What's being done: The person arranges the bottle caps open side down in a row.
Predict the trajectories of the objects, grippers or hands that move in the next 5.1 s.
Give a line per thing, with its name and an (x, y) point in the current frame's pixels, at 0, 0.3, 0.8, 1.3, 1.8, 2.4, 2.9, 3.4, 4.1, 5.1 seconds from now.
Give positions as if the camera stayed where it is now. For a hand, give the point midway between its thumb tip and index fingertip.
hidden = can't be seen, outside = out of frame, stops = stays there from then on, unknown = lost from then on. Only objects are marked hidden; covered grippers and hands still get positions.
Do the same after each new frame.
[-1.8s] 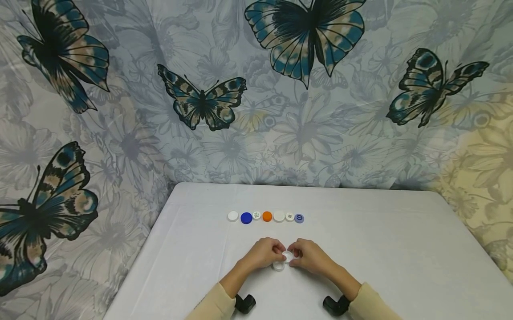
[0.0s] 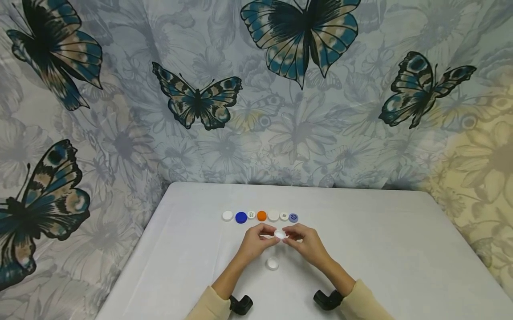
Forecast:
white bottle cap with green logo: (280, 235) (279, 233) (278, 234) (277, 232) (276, 231) (280, 231) (280, 233) (287, 227) (298, 215) (304, 217)
left hand: (285, 236) (284, 235) (283, 234) (282, 233) (283, 233) (282, 232) (285, 235) (292, 230) (303, 218) (310, 219)
right hand: (290, 237) (291, 236) (289, 238) (289, 236) (289, 236) (288, 236) (289, 236) (296, 231) (307, 218) (313, 221)

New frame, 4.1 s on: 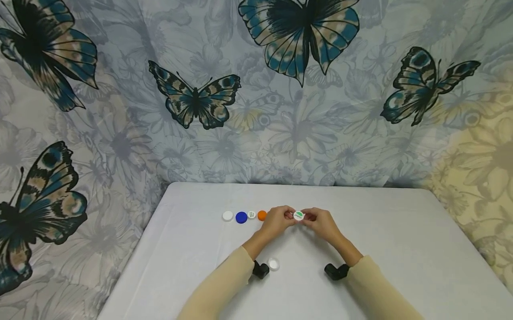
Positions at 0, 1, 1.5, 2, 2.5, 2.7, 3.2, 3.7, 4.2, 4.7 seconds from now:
left hand: (304, 218) (311, 218) (300, 219) (287, 231) (278, 243) (276, 248) (274, 261) (275, 266) (275, 268) (278, 264)
right hand: (308, 218) (315, 220) (318, 220) (312, 229) (299, 243) (295, 248) (287, 258) (286, 264) stops

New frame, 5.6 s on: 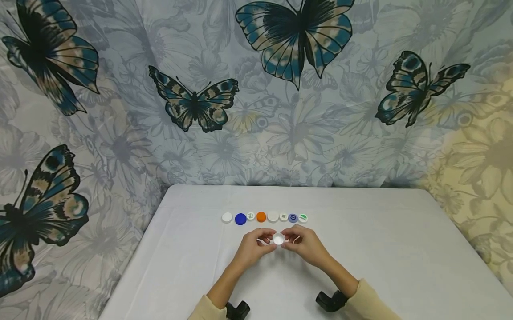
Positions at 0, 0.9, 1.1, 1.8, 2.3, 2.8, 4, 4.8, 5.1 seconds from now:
plain white bottle cap: (278, 239) (275, 235) (275, 234) (275, 235) (276, 236) (277, 235) (283, 230) (300, 219) (306, 216)
left hand: (284, 240) (282, 237) (282, 236) (282, 235) (282, 234) (282, 235) (288, 233) (305, 221) (311, 217)
right hand: (288, 242) (288, 241) (286, 239) (285, 239) (286, 240) (286, 240) (293, 234) (310, 221) (316, 218)

